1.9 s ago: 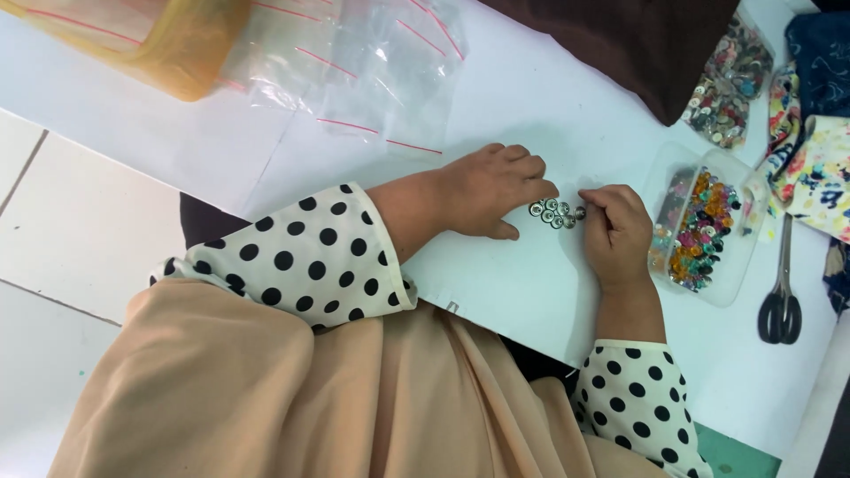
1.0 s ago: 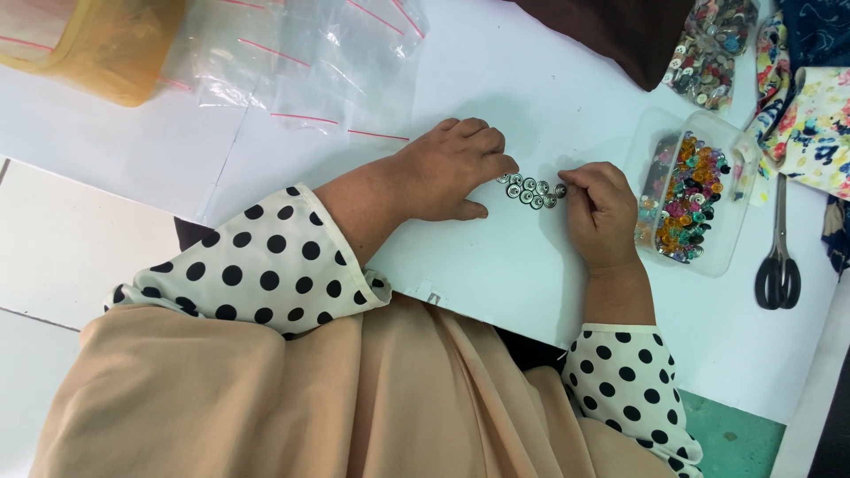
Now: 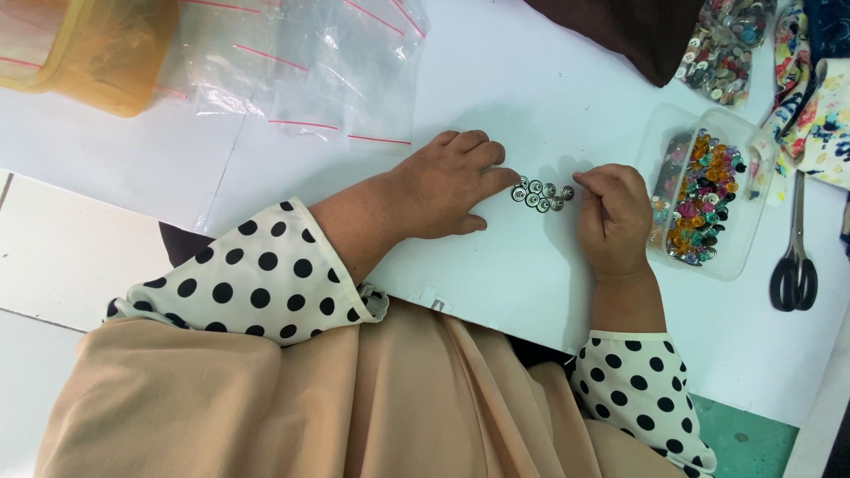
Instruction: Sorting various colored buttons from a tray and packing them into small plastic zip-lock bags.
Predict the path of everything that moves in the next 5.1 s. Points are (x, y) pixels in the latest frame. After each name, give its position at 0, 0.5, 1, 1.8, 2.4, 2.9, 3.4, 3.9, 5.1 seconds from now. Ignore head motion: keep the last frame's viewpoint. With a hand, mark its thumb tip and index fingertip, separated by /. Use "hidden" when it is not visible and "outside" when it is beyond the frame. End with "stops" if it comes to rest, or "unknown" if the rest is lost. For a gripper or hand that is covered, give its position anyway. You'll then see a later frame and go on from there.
small clear zip-lock bag: (382, 100) (382, 100) (382, 100) (377, 157) (565, 148) (555, 142) (554, 142) (553, 145) (559, 143)
left hand: (478, 220)/(506, 180) (413, 295)/(426, 247) (358, 300)/(393, 274) (364, 262)/(375, 230) (556, 139)/(560, 138) (542, 143)/(548, 141) (543, 141)/(543, 144) (545, 148)/(549, 154) (552, 140)/(550, 139)
right hand: (593, 178)/(574, 177) (467, 264)/(454, 258) (390, 193)/(381, 178) (407, 176)/(398, 170) (589, 159)/(605, 126) (576, 148)/(584, 150) (567, 161)/(575, 162) (561, 159)/(572, 162) (578, 157)/(583, 162)

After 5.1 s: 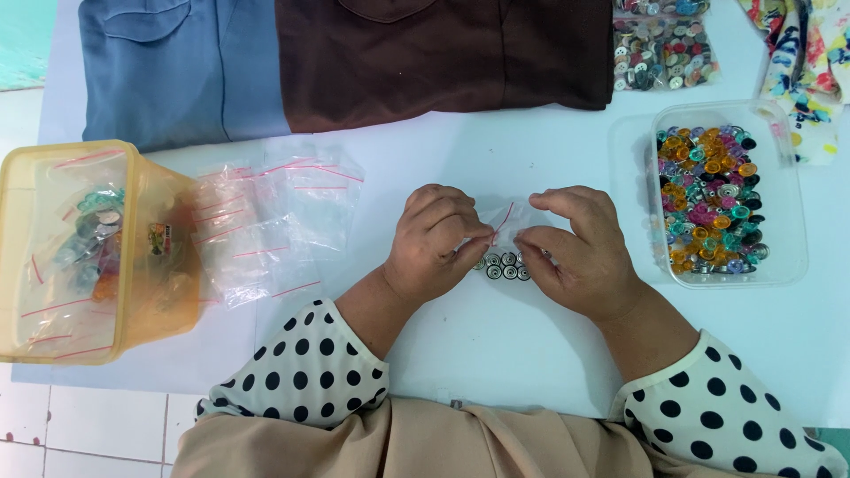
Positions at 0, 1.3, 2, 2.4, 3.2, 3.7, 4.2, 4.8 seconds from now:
small clear zip-lock bag: (506, 223) (529, 221) (474, 213) (476, 215) (493, 237) (397, 164) (488, 231) (471, 212)
round silver button: (548, 255) (548, 255) (548, 255) (541, 252) (532, 236) hidden hidden hidden
round silver button: (540, 268) (540, 268) (540, 268) (540, 268) (540, 268) (540, 268) (543, 242) hidden
left hand: (493, 227)/(487, 230) (521, 250)/(516, 196) (494, 228)/(486, 181) (494, 237)/(489, 182) (507, 262)/(509, 207) (427, 180)/(381, 134) (504, 251)/(501, 197) (497, 237)/(474, 174)
right hand: (523, 233)/(526, 239) (535, 225)/(514, 223) (548, 232)/(537, 226) (553, 247)/(552, 248) (534, 239)/(528, 244) (536, 276)/(531, 266) (537, 249)/(540, 242) (528, 262)/(524, 259)

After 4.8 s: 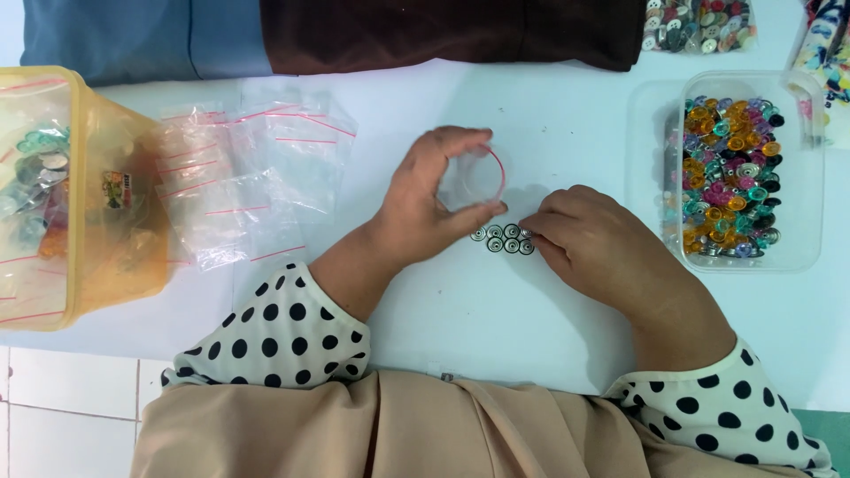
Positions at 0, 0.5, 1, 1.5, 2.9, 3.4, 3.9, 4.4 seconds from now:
small clear zip-lock bag: (477, 177) (499, 209) (464, 157) (498, 205) (473, 166) (486, 180) (489, 173) (482, 164)
round silver button: (526, 231) (555, 212) hidden hidden hidden hidden hidden hidden
round silver button: (526, 247) (526, 247) (525, 249) (543, 222) hidden hidden hidden hidden
left hand: (503, 206)/(485, 132) (515, 232)/(520, 174) (494, 187)/(468, 112) (509, 233)/(518, 170) (498, 195)/(480, 124) (503, 208)/(496, 140) (513, 204)/(500, 135) (500, 188)/(486, 124)
right hand: (533, 235)/(529, 231) (548, 219)/(552, 213) (531, 248)/(530, 241) (543, 225)/(547, 216) (532, 223)/(531, 217) (520, 236)/(524, 235) (542, 228)/(541, 213) (504, 231)/(501, 227)

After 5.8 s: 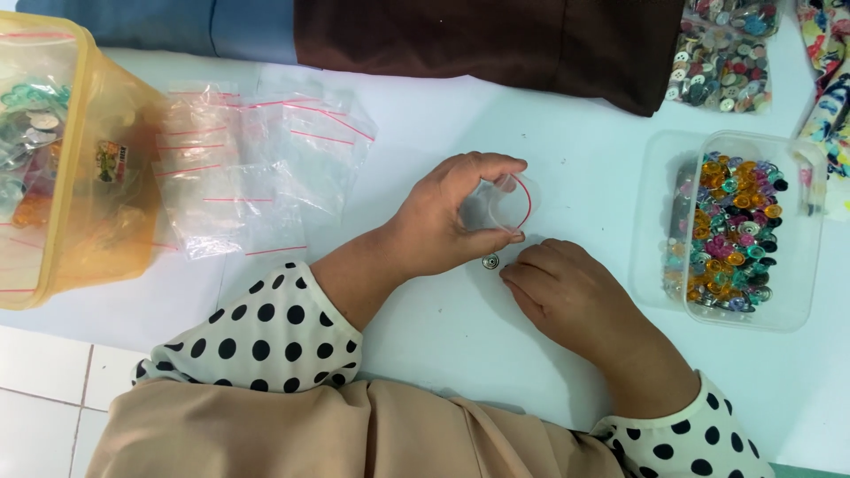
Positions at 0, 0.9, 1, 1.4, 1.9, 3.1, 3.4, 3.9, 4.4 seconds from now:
small clear zip-lock bag: (502, 203) (479, 158) (484, 170) (537, 193) (573, 189) (607, 178) (630, 103) (755, 2) (731, 16)
round silver button: (490, 262) (527, 282) (533, 285) (563, 301) (688, 154) hidden hidden hidden hidden
left hand: (517, 232)/(518, 167) (500, 185)/(485, 117) (506, 201)/(494, 129) (566, 249)/(587, 138) (600, 253)/(651, 114) (527, 157)/(549, 170) (498, 173)/(527, 74) (582, 192)/(603, 79) (599, 217)/(616, 87)
right hand: (509, 278)/(509, 276) (488, 283)/(481, 273) (491, 281)/(485, 275) (583, 311)/(555, 313) (722, 196)/(711, 198) (618, 192)/(685, 91) (587, 180)/(600, 163) (590, 183)/(734, 49) (689, 178)/(782, 83)

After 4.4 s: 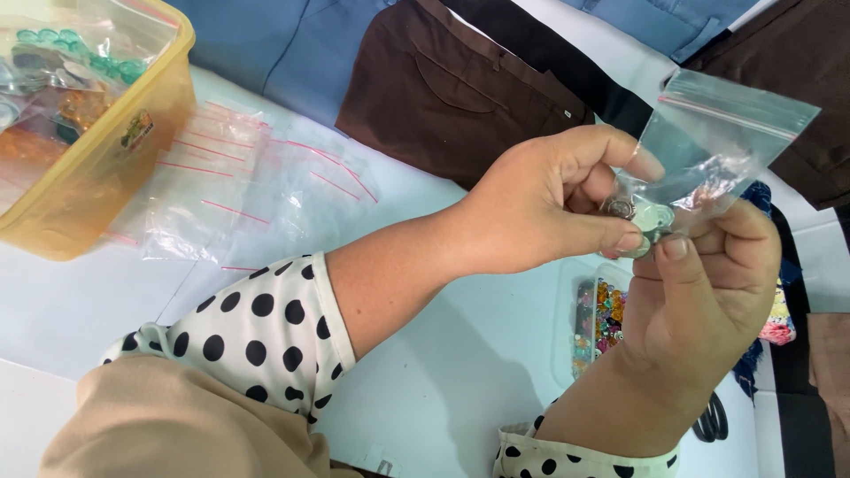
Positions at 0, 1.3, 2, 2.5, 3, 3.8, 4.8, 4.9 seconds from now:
small clear zip-lock bag: (701, 162) (698, 208) (690, 221) (525, 104) (420, 30) hidden hidden hidden
left hand: (638, 244)/(654, 178) (629, 219)/(642, 229) (647, 213)/(647, 224) unknown
right hand: (670, 238)/(708, 201) (669, 228)/(667, 227) (700, 230)/(707, 227) (564, 86)/(569, 78) unknown

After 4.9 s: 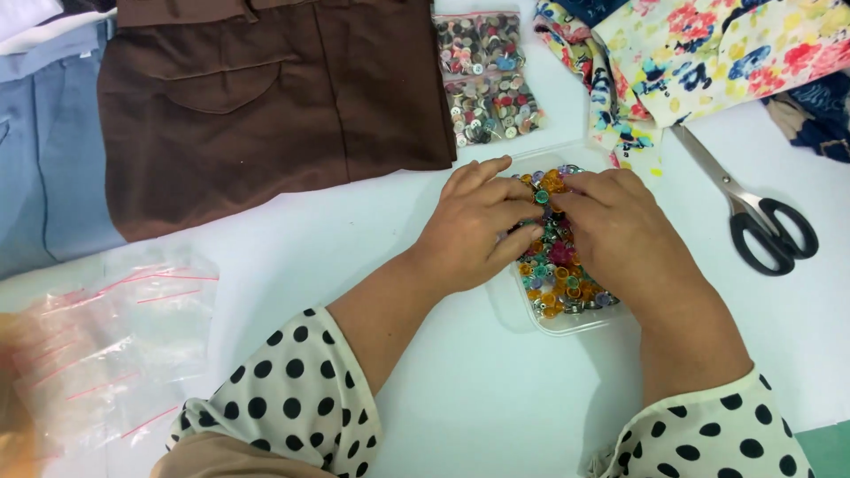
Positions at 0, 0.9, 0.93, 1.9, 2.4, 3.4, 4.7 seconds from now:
translucent orange button: hidden hidden hidden hidden hidden (396, 335) (426, 353)
left hand: (535, 229)/(538, 215) (436, 278)/(451, 272) (421, 285)/(435, 280) (441, 304)/(454, 304) (509, 201)/(514, 209) (394, 336)/(398, 334) (503, 276)/(511, 271)
right hand: (578, 215)/(556, 197) (480, 315)/(463, 316) (460, 333)/(449, 336) (575, 256)/(554, 245) (612, 232)/(586, 226) (470, 325)/(460, 328) (533, 259)/(535, 259)

